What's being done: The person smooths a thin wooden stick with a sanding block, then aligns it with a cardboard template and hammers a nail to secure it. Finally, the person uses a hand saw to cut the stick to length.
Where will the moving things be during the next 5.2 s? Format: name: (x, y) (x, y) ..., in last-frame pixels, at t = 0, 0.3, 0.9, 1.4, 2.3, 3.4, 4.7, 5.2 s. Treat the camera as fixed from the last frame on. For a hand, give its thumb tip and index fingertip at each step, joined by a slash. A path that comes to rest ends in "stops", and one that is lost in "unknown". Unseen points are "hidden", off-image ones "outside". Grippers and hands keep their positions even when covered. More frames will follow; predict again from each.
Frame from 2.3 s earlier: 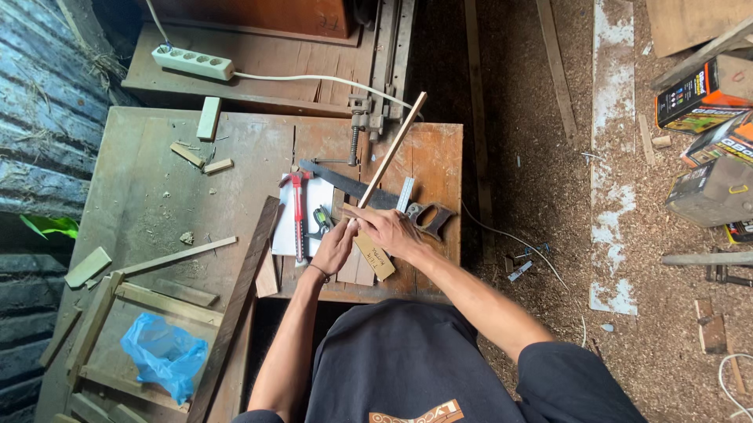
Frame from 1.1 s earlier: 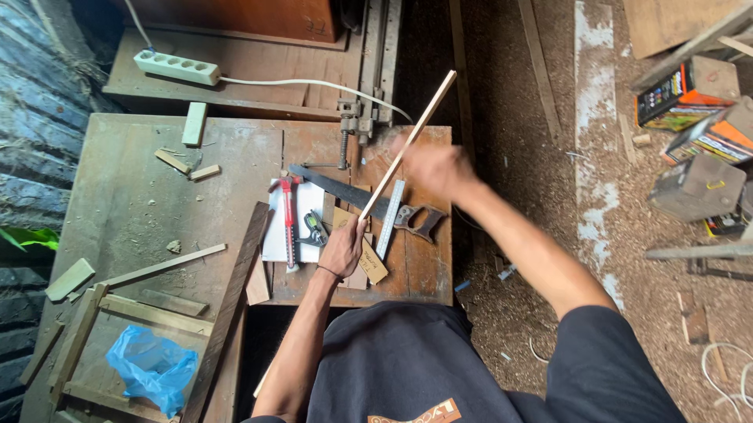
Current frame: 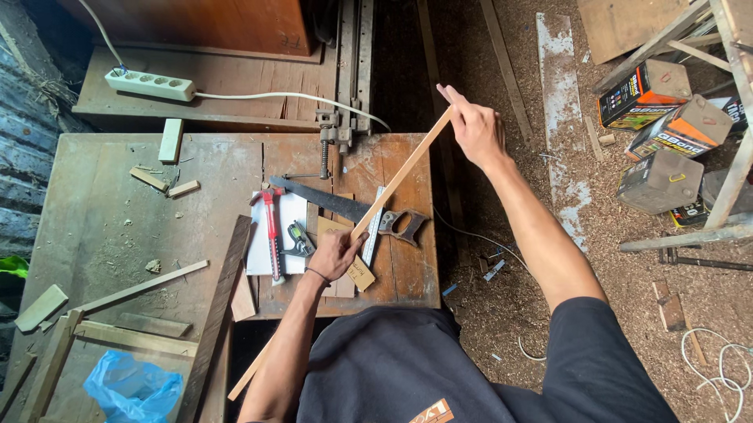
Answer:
long thin wooden stick: (347, 244) (348, 241) (355, 230) (365, 218) (360, 220) (455, 132) (435, 120) (444, 120)
narrow brown sanding block: (453, 101) (437, 116) (468, 105) (487, 109) (472, 116) (470, 110) (374, 184) (375, 197)
left hand: (364, 238)/(349, 251) (358, 239)/(356, 239) (359, 233)/(346, 243) (377, 219)/(359, 225) (381, 209)/(371, 213) (357, 216)/(347, 236) (362, 199)/(359, 213) (369, 202)/(358, 217)
right hand: (447, 104)/(437, 86) (442, 127)/(428, 110) (471, 115)/(465, 98) (493, 115)/(492, 98) (471, 116)/(462, 103) (469, 115)/(465, 98) (376, 189)/(363, 172) (384, 197)/(367, 183)

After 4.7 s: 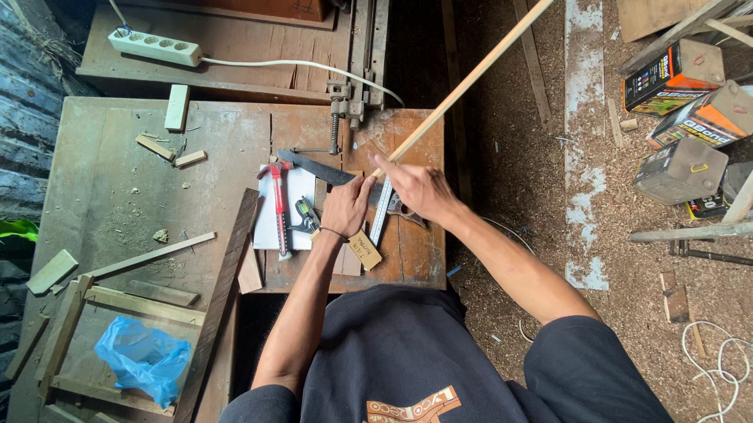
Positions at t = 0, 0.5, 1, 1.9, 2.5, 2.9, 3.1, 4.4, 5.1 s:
long thin wooden stick: (453, 98) (463, 97) (474, 97) (433, 108) (422, 100) (398, 95) (417, 97) (407, 156) (407, 162)
narrow brown sanding block: (385, 163) (384, 176) (380, 179) (407, 121) (379, 176) (389, 166) (394, 156) (395, 166) (434, 129)
left hand: (371, 178)/(367, 192) (378, 182)/(366, 196) (382, 185)/(370, 197) (383, 179)/(395, 196) (373, 172)/(382, 194) (362, 167)/(369, 192) (366, 176)/(372, 200) (389, 183)/(380, 201) (382, 188)/(379, 202)
right hand: (387, 169)/(374, 150) (394, 178)/(377, 162) (388, 183)/(377, 165) (413, 127)/(403, 112) (392, 177)/(379, 158) (399, 172)/(387, 151) (400, 166)/(390, 148) (400, 171)/(393, 153) (429, 140)/(424, 119)

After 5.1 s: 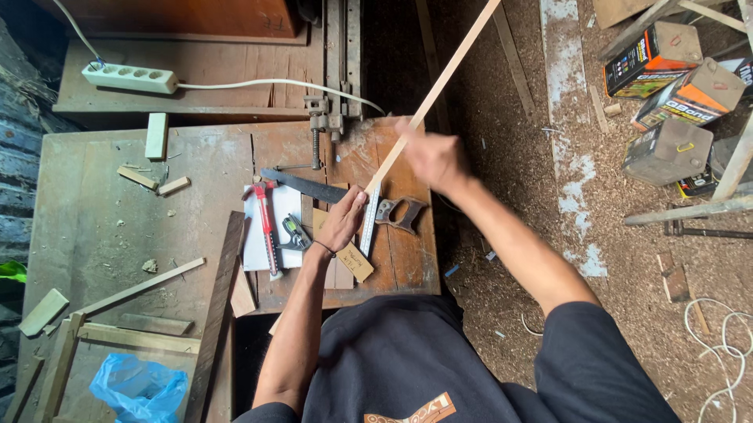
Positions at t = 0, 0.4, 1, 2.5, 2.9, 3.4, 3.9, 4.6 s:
long thin wooden stick: (386, 166) (369, 192) (353, 207) (344, 237) (361, 221) (394, 187) (399, 182) (425, 113)
narrow brown sanding block: (409, 130) (431, 94) (440, 104) (396, 153) (408, 136) (459, 112) (473, 103) (415, 123)
left hand: (363, 194)/(363, 208) (370, 184)/(365, 204) (377, 156)/(372, 190) (385, 161)/(381, 196) (385, 174)/(386, 199) (365, 199)/(356, 227) (369, 197)/(359, 227) (363, 197)/(367, 220)
right hand: (405, 141)/(398, 121) (433, 102)/(430, 89) (449, 104)/(446, 88) (406, 151)/(391, 138) (411, 141)/(402, 127) (460, 122)/(462, 99) (474, 111)/(470, 88) (416, 129)/(407, 114)

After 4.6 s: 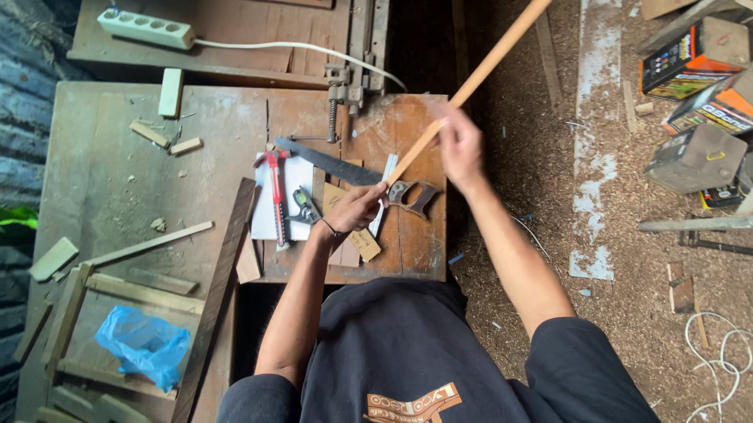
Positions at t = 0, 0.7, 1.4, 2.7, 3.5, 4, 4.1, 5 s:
long thin wooden stick: (453, 103) (434, 117) (400, 91) (418, 121) (368, 81) (310, 130) (316, 144) (345, 175)
narrow brown sanding block: (441, 113) (438, 107) (378, 189) (439, 121) (392, 62) (363, 108) (358, 118) (404, 76)
left hand: (381, 185)/(383, 209) (370, 194)/(370, 220) (336, 156)/(371, 168) (348, 244)/(346, 250) (351, 108)/(344, 106) (354, 151)/(332, 105) (357, 156)/(330, 110) (339, 183)/(336, 192)
right hand: (442, 120)/(433, 103) (448, 116)/(437, 100) (384, 198)/(369, 180) (406, 136)/(423, 145) (376, 91)/(387, 92) (369, 131)/(363, 122) (360, 138)/(356, 135) (412, 84)/(401, 67)

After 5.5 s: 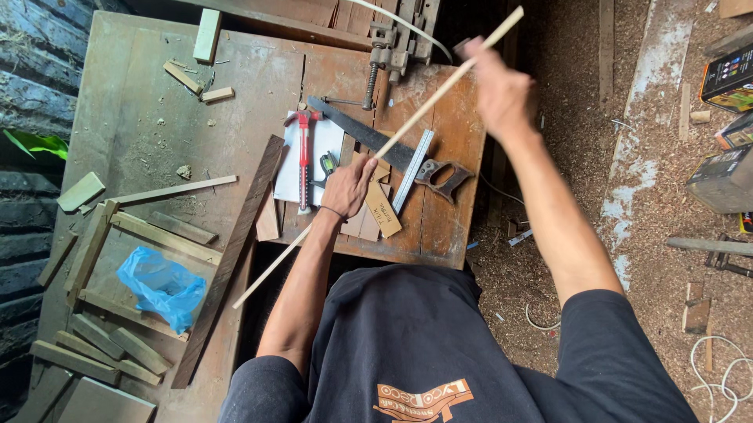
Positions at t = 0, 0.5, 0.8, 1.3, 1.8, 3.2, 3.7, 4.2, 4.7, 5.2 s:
long thin wooden stick: (379, 156) (417, 178) (477, 208) (593, 277) (699, 321) outside outside outside outside outside
narrow brown sanding block: (474, 53) (540, 112) (643, 184) outside outside outside outside outside outside outside
left hand: (375, 160)/(369, 169) (420, 179)/(410, 183) (484, 208)/(466, 209) (603, 287)/(583, 275) (715, 331)/(690, 320) outside outside outside outside outside
right hand: (482, 61)/(474, 47) (544, 130)/(549, 100) (634, 205)/(661, 178) outside outside outside outside outside outside outside

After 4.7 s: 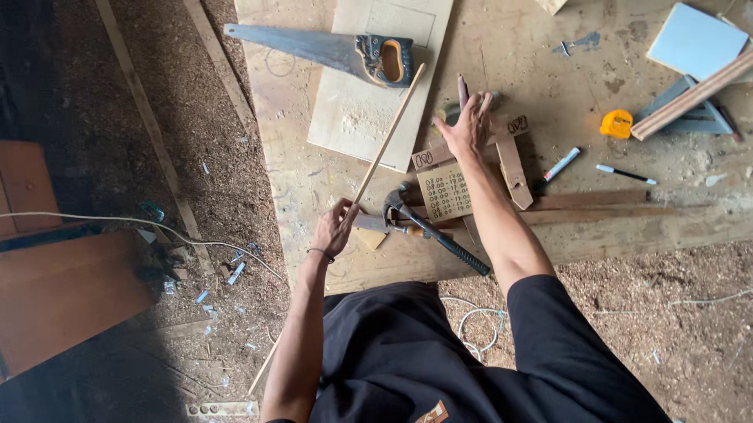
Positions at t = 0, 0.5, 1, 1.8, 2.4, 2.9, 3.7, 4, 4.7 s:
long thin wooden stick: (346, 217) (287, 229) (176, 394) outside outside outside outside outside outside
narrow brown sanding block: (464, 94) (364, 132) (204, 329) outside outside outside outside outside outside
folded gray-green and yellow sandpaper sheet: (467, 109) (293, 141) outside outside outside outside outside outside outside
left hand: (357, 205)/(354, 207) (299, 225)/(308, 232) (195, 374)/(184, 371) outside outside outside outside outside outside
right hand: (440, 117)/(483, 90) (356, 147)/(349, 130) (210, 343)/(195, 347) outside outside outside outside outside outside

